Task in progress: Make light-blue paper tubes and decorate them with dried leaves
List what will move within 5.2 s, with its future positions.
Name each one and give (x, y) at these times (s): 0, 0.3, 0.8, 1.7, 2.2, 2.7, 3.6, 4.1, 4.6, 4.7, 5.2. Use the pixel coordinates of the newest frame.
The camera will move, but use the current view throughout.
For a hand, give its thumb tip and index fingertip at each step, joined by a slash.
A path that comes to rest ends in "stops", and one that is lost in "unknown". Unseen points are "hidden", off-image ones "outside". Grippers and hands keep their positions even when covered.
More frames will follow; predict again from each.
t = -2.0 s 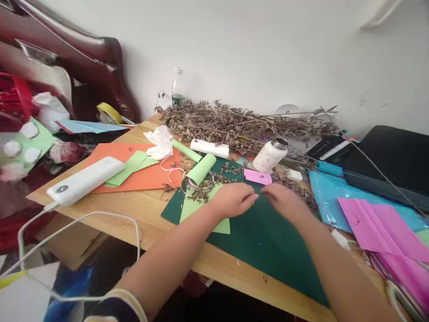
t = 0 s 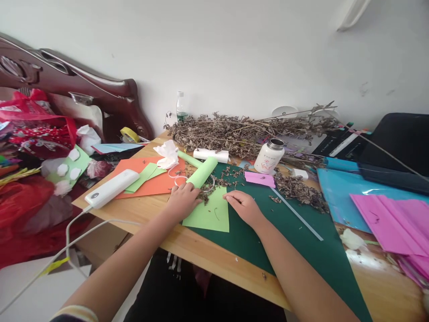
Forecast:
thin light-blue loop with dried leaves: (202, 195) (204, 197) (209, 203) (249, 202) stops
left hand: (201, 200)/(198, 194) (198, 196)/(197, 198) (205, 203)/(203, 207) (246, 198)/(246, 195) (247, 199)/(246, 194) (243, 198)/(247, 201) (243, 192)/(243, 194) (246, 193)/(244, 197) (245, 192)/(242, 192) (241, 188)/(238, 186) (241, 188)/(240, 185)
right hand: (228, 196)/(222, 197) (220, 202)/(216, 195) (214, 204)/(215, 205) (255, 198)/(251, 199) (253, 197)/(252, 200) (250, 199)/(247, 198) (252, 197)/(249, 200) (250, 199)/(247, 198) (251, 198)/(254, 206) (256, 197)/(259, 204) (284, 189)/(281, 188)

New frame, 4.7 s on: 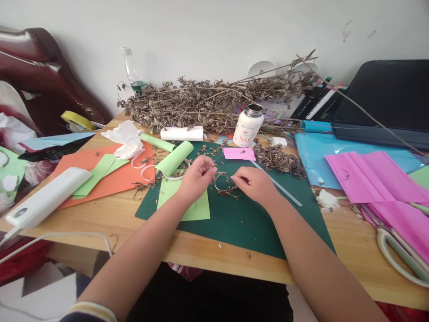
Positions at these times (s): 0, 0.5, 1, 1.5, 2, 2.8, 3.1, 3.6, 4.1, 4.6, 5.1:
left hand: (217, 170)/(214, 168) (217, 170)/(216, 166) (223, 177)/(229, 170) (218, 171)/(220, 173) (208, 162)/(211, 157) (222, 179)/(224, 162) (214, 169)/(215, 164) (215, 168)/(214, 170) (227, 178)/(223, 183) (219, 173)/(216, 178) (224, 177)/(221, 182)
right hand: (234, 177)/(238, 184) (264, 163)/(261, 162) (221, 185)/(226, 184) (228, 179)/(234, 184) (271, 157)/(275, 142) (227, 182)/(231, 186) (234, 176)/(237, 182) (234, 175)/(233, 179) (230, 178)/(228, 183) (247, 168)/(247, 173) (244, 169)/(244, 167)

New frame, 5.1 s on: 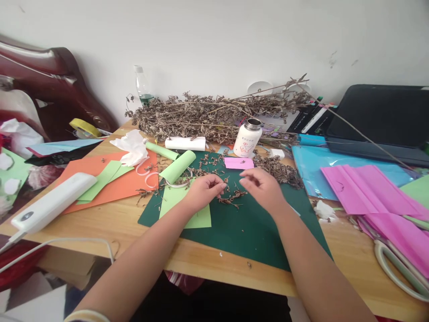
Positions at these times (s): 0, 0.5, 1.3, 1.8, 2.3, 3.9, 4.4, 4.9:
light-blue paper tube: hidden hidden (340, 180) (340, 180) (340, 180) hidden (425, 162) (286, 188)
left hand: (225, 185)/(222, 190) (207, 170)/(205, 173) (225, 190)/(230, 193) (226, 188)/(229, 182) (220, 183)/(223, 173) (225, 189)/(220, 199) (222, 187)/(218, 198) (228, 190)/(229, 186)
right hand: (245, 178)/(244, 176) (242, 185)/(242, 184) (230, 193)/(227, 181) (228, 191)/(226, 191) (284, 179)/(283, 181) unknown

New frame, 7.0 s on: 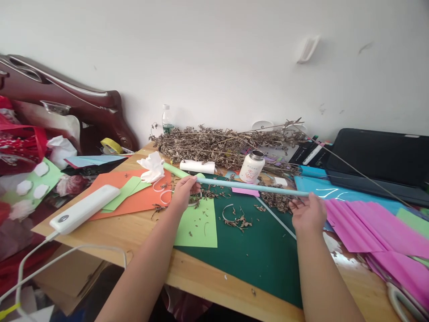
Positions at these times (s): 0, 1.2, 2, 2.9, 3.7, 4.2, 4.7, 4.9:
light-blue paper tube: (251, 187) (265, 198) (254, 189) (250, 188) (247, 187) (255, 188) stops
left hand: (197, 177)/(198, 182) (212, 192)/(214, 197) (201, 181)/(203, 185) (200, 179)/(196, 179) (194, 175)/(194, 177) (202, 178)/(200, 178) (200, 178)/(191, 173) (201, 179)/(197, 175)
right hand: (311, 193)/(311, 196) (332, 204)/(323, 205) (316, 197)/(310, 199) (309, 194)/(307, 202) (302, 190)/(301, 197) (314, 197)/(315, 203) (315, 197)/(313, 202) (311, 195)/(311, 201)

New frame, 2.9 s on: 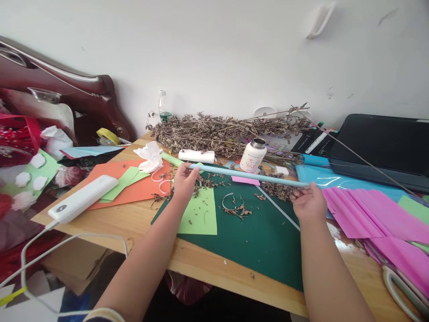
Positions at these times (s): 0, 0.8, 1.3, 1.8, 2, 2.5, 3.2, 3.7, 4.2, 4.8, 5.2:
light-blue paper tube: (250, 176) (247, 175) (255, 177) (254, 176) (253, 177) (247, 176) (235, 179) (225, 179) (212, 178) (213, 173) (331, 131)
left hand: (199, 168)/(194, 167) (192, 164)/(193, 166) (201, 167)/(199, 167) (198, 167)/(189, 162) (199, 168)/(196, 163) (195, 166)/(196, 165) (220, 186)/(225, 184) (226, 197)/(227, 172) (207, 173)/(204, 168) (207, 173)/(207, 164) (201, 182)/(196, 166)
right hand: (310, 182)/(307, 190) (304, 178)/(302, 185) (315, 184)/(316, 190) (317, 184)/(315, 190) (312, 183)/(312, 189) (306, 181)/(304, 186) (300, 181)/(298, 184) (288, 178)/(283, 181) (278, 179)/(278, 176) (268, 186)/(263, 180) (350, 191)/(351, 190)

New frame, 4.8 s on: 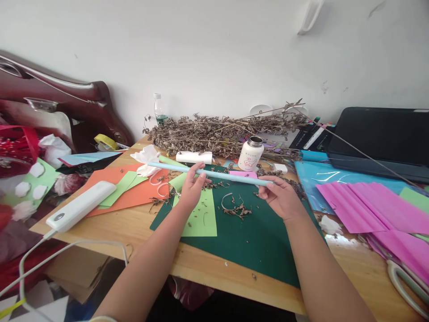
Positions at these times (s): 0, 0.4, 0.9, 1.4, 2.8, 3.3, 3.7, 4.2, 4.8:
light-blue paper tube: (210, 174) (327, 126) (354, 171) (404, 230) stops
wide curled green paper roll: (181, 181) (194, 173) (189, 167) (186, 157) (222, 181) (234, 190) (237, 191) (233, 191) (238, 189)
left hand: (205, 174)/(204, 165) (199, 183)/(194, 168) (184, 177)/(183, 157) (184, 169)/(182, 155) (226, 185)/(225, 177) (234, 189)/(236, 192) (237, 190)/(238, 189) (235, 190)/(236, 198) (240, 199)/(240, 196)
right hand: (267, 184)/(261, 178) (350, 185)/(350, 184) (323, 174)/(318, 165) (264, 180)/(257, 175) (249, 186)/(248, 173) (236, 190)/(232, 183) (238, 190)/(236, 175) (234, 190)/(232, 183) (238, 191)/(231, 181)

